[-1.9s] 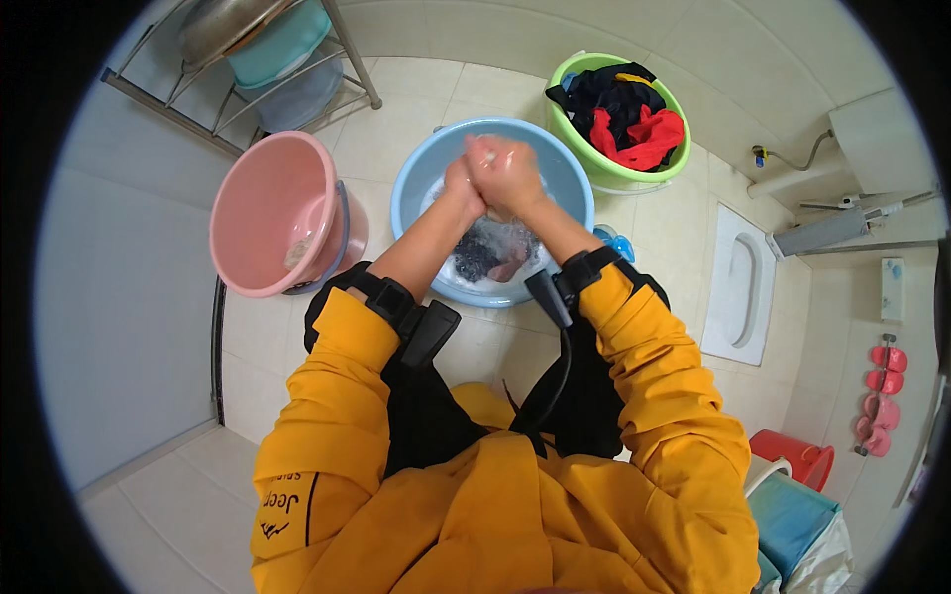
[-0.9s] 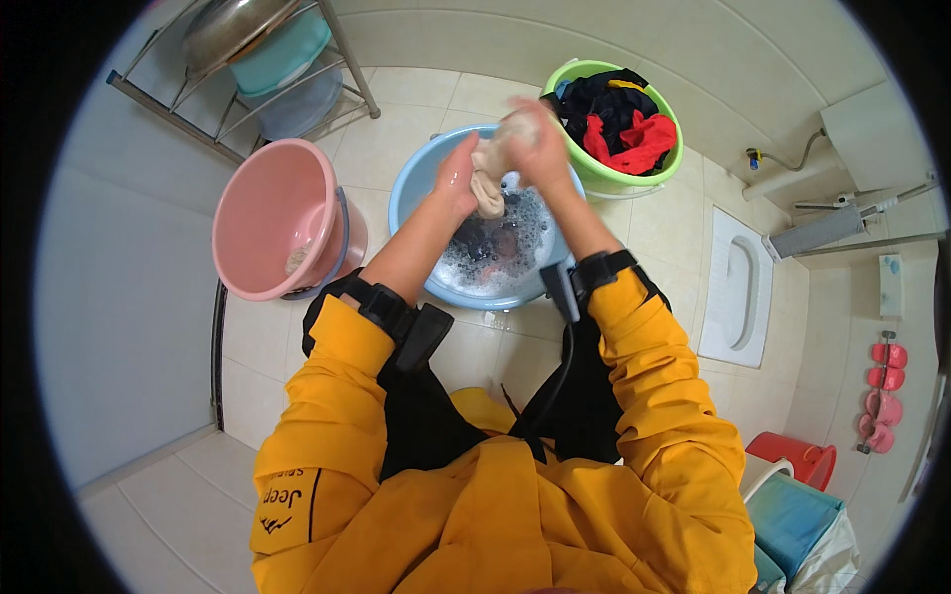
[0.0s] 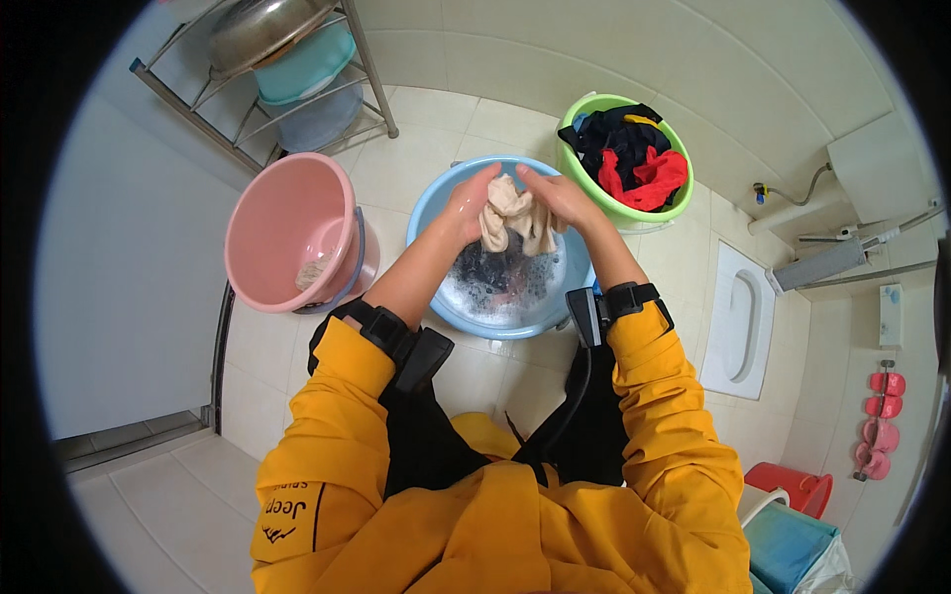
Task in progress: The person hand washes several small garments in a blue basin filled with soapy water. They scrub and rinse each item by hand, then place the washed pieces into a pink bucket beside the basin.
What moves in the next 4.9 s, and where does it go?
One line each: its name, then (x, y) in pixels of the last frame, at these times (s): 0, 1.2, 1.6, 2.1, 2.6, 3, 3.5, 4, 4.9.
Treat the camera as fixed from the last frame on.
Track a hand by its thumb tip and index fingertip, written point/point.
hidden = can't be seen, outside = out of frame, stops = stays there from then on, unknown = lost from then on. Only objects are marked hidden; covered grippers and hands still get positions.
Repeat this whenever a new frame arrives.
cream sock: (513, 212) (509, 196) (496, 218) (512, 200) (512, 169) (499, 208) (509, 215) (489, 243) (525, 187)
left hand: (497, 164)/(515, 176) (504, 166)/(522, 174) (493, 185)/(508, 185) (495, 149)/(521, 173) (468, 150)/(478, 139) (498, 169)/(525, 164) (496, 180)/(512, 184) (479, 197)/(482, 188) (486, 164)/(515, 170)
right hand: (520, 170)/(526, 197) (517, 191)/(509, 182) (487, 200)/(489, 202) (530, 175)/(510, 197) (548, 179)/(538, 166) (485, 199)/(486, 195) (501, 176)/(508, 185) (517, 248)/(524, 246) (561, 173)/(548, 137)

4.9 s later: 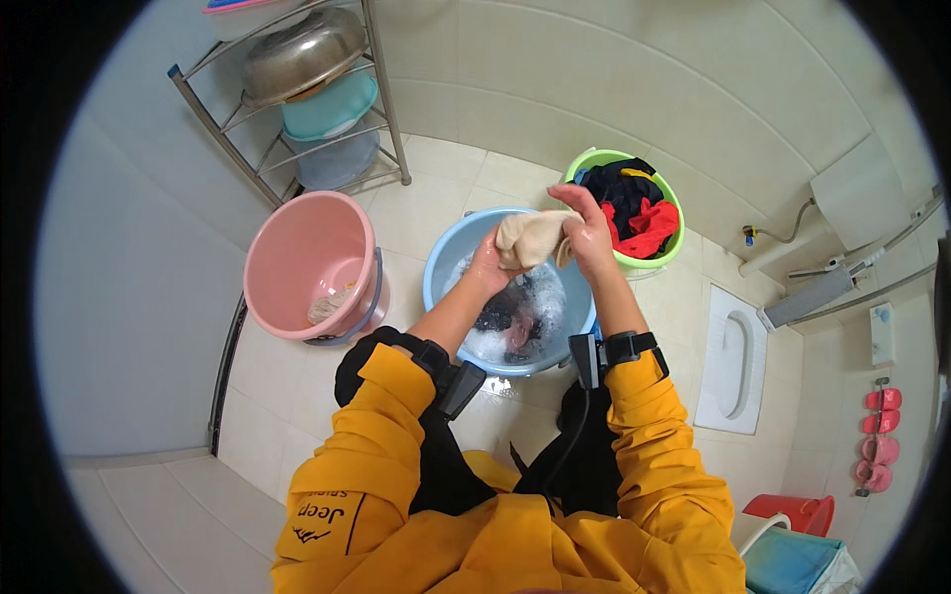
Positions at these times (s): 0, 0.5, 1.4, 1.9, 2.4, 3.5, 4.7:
cream sock: (532, 236) (530, 271) (549, 222) (520, 265) (509, 255) (502, 250) (507, 270)
left hand: (497, 214)/(523, 221) (523, 241)/(532, 244) (511, 215)/(518, 219) (519, 232)/(531, 237) (494, 224)/(505, 236) (480, 238)/(489, 254) (493, 256)/(484, 255)
right hand: (565, 224)/(554, 192) (515, 224)/(523, 238) (577, 217)/(572, 201) (514, 212)/(515, 224) (526, 224)/(538, 240) (511, 257)/(512, 244) (519, 247)/(535, 255)

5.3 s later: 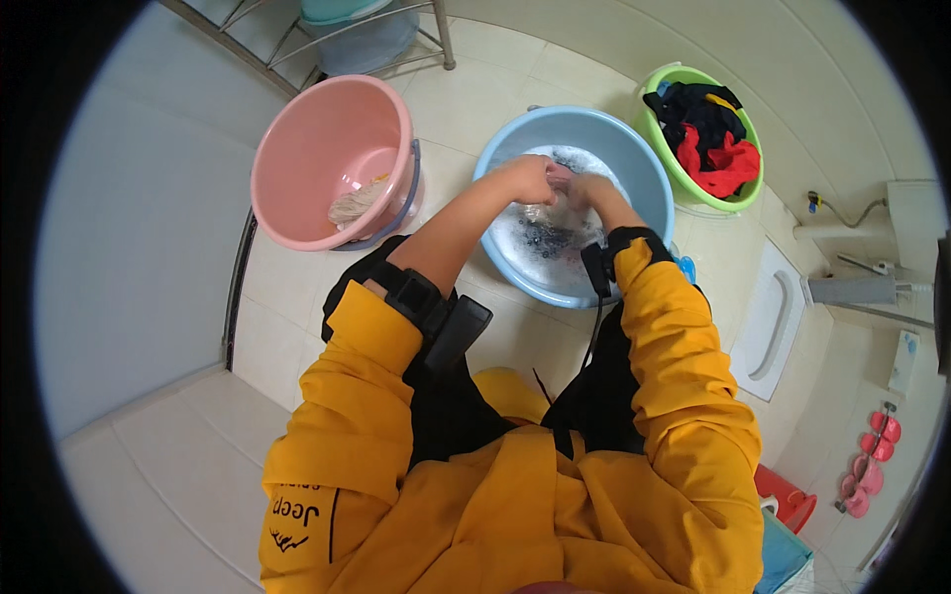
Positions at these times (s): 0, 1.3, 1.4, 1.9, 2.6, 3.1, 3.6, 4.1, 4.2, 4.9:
cream sock: (556, 212) (574, 156) (563, 152) (568, 139) (575, 148) (559, 158) (522, 110) (355, 175) stops
pink sock with brown cuff: hidden hidden hidden (550, 182) (550, 182) (550, 182) (550, 182) (534, 172) (535, 172) (611, 163)
left hand: (553, 205)/(550, 171) (622, 127)/(598, 117) (610, 133)/(586, 120) (592, 119)/(584, 107) (634, 105)/(625, 123) (583, 103)/(578, 122) (521, 69)/(517, 78) (410, 104)/(392, 90) (431, 105)/(425, 90) (586, 193)/(584, 175)
right hand: (571, 204)/(569, 195) (575, 194)/(570, 184) (573, 189)/(579, 186) (584, 166)/(592, 133) (566, 192)/(573, 188) (581, 189)/(584, 179) (577, 173)/(593, 131) (546, 182)/(536, 163) (547, 190)/(543, 161) (635, 138)/(624, 153)

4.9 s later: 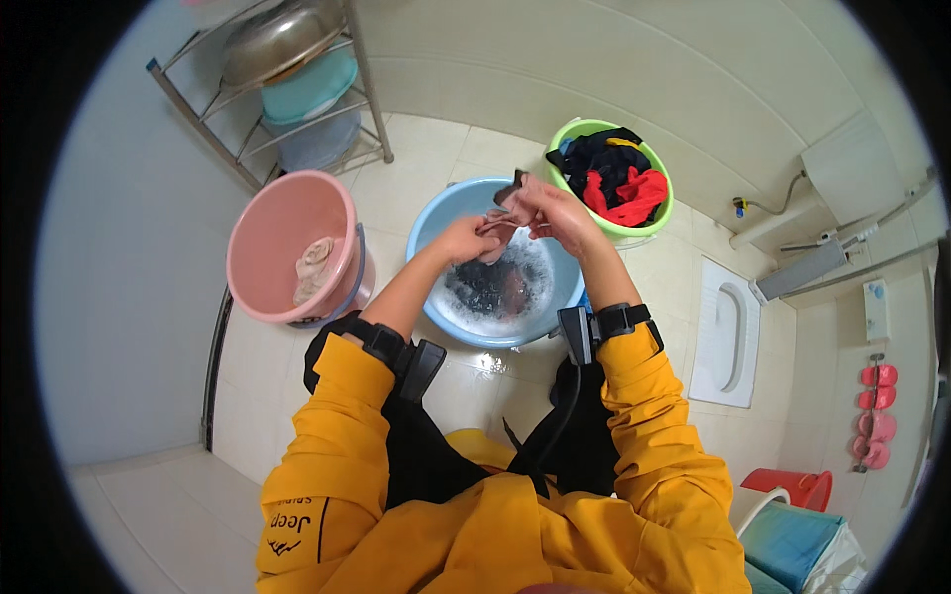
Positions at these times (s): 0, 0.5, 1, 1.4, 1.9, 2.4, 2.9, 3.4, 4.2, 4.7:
pink sock with brown cuff: (510, 212) (532, 236) (519, 232) (500, 226) (517, 224) (506, 225) (519, 221) (513, 225) (512, 221) (529, 216)
left hand: (501, 246)/(500, 232) (516, 211)/(516, 223) (507, 208)/(511, 216) (483, 196)/(494, 199) (496, 206)/(502, 208) (485, 205)/(494, 201) (499, 217)/(493, 214) (512, 211)/(511, 206) (507, 204)/(518, 192) (516, 213)/(523, 205)
right hand: (524, 186)/(520, 202) (534, 229)/(530, 223) (526, 214)/(541, 211) (526, 215)/(525, 220) (543, 194)/(535, 197) (519, 217)/(520, 221) (535, 199)/(522, 193) (533, 217)/(537, 203) (533, 208)/(541, 198) (545, 173)/(540, 181)

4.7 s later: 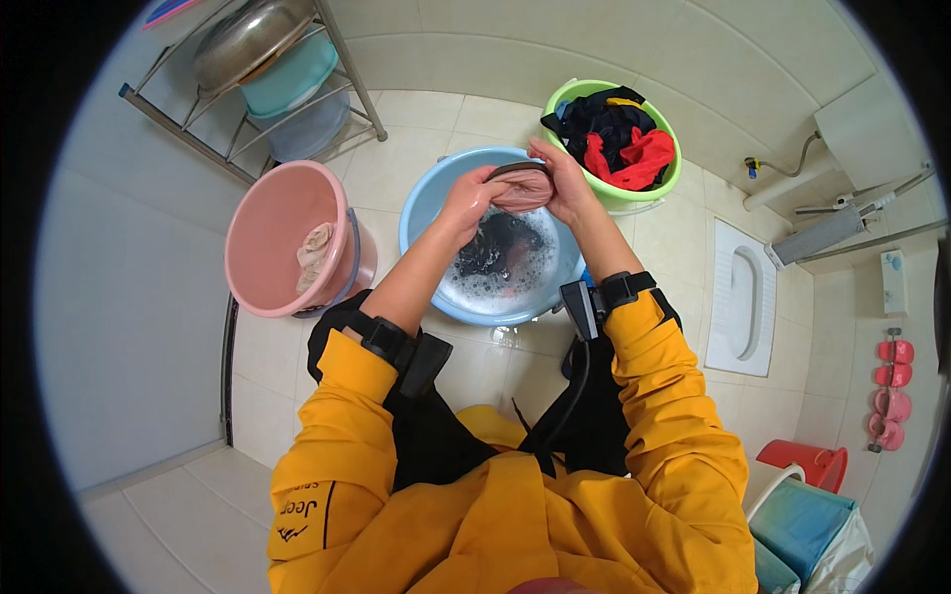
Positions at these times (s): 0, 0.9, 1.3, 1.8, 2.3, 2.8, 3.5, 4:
pink sock with brown cuff: (520, 187) (515, 164) (520, 164) (462, 197) (441, 213) (442, 198) (458, 269) (470, 235)
pink sock with brown cuff: (517, 255) (517, 255) (517, 255) (517, 255) (512, 257) (507, 278) (512, 198) (493, 179)
left hand: (509, 184)/(516, 175) (480, 163)/(495, 165) (429, 146)/(439, 163) (464, 156)/(465, 168) (445, 166)/(441, 184) (446, 161)/(439, 178) (506, 207)/(508, 193) (474, 163)/(495, 165)
right hand: (536, 140)/(531, 149) (560, 144)/(546, 149) (618, 130)/(600, 128) (517, 213)/(519, 215) (525, 266)/(529, 260) (519, 265)/(528, 266) (546, 146)/(539, 158) (510, 180)/(505, 170)

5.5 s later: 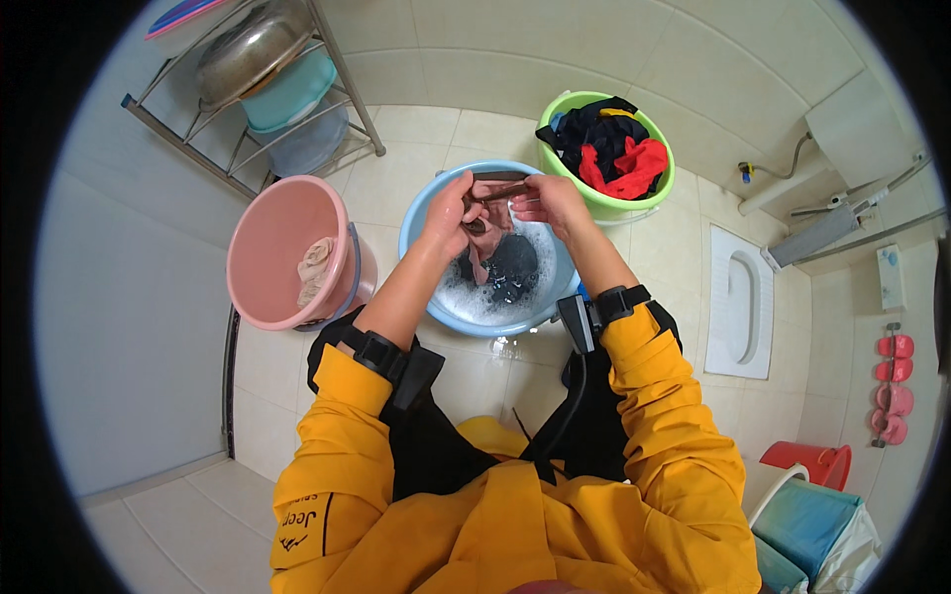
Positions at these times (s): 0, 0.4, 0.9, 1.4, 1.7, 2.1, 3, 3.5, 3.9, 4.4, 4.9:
pink sock with brown cuff: (478, 252) (474, 249) (474, 264) (469, 250) (490, 258) (466, 242) (469, 253) (493, 261) (516, 270) (469, 250) (441, 238)
pink sock with brown cuff: (495, 206) (511, 194) (496, 205) (503, 210) (500, 207) (494, 205) (486, 200) (496, 193) (507, 205) (508, 185) (522, 179)
left hand: (475, 171)/(488, 181) (484, 191)/(486, 195) (475, 186)/(479, 191) (485, 199)/(487, 200) (497, 200)/(500, 200) (474, 195)/(476, 197) (476, 191)/(479, 185) (478, 188)/(473, 178) (496, 190)/(514, 209) (465, 177)/(476, 200) (435, 178)/(436, 189)
right hand: (526, 177)/(515, 187) (536, 159)/(517, 160) (511, 198)/(512, 199) (503, 201)/(496, 198) (521, 200)/(521, 194) (498, 199)/(498, 184) (495, 203)/(497, 186) (510, 182)/(506, 167) (506, 160)/(497, 183) (543, 155)/(538, 173) (596, 135)/(596, 141)

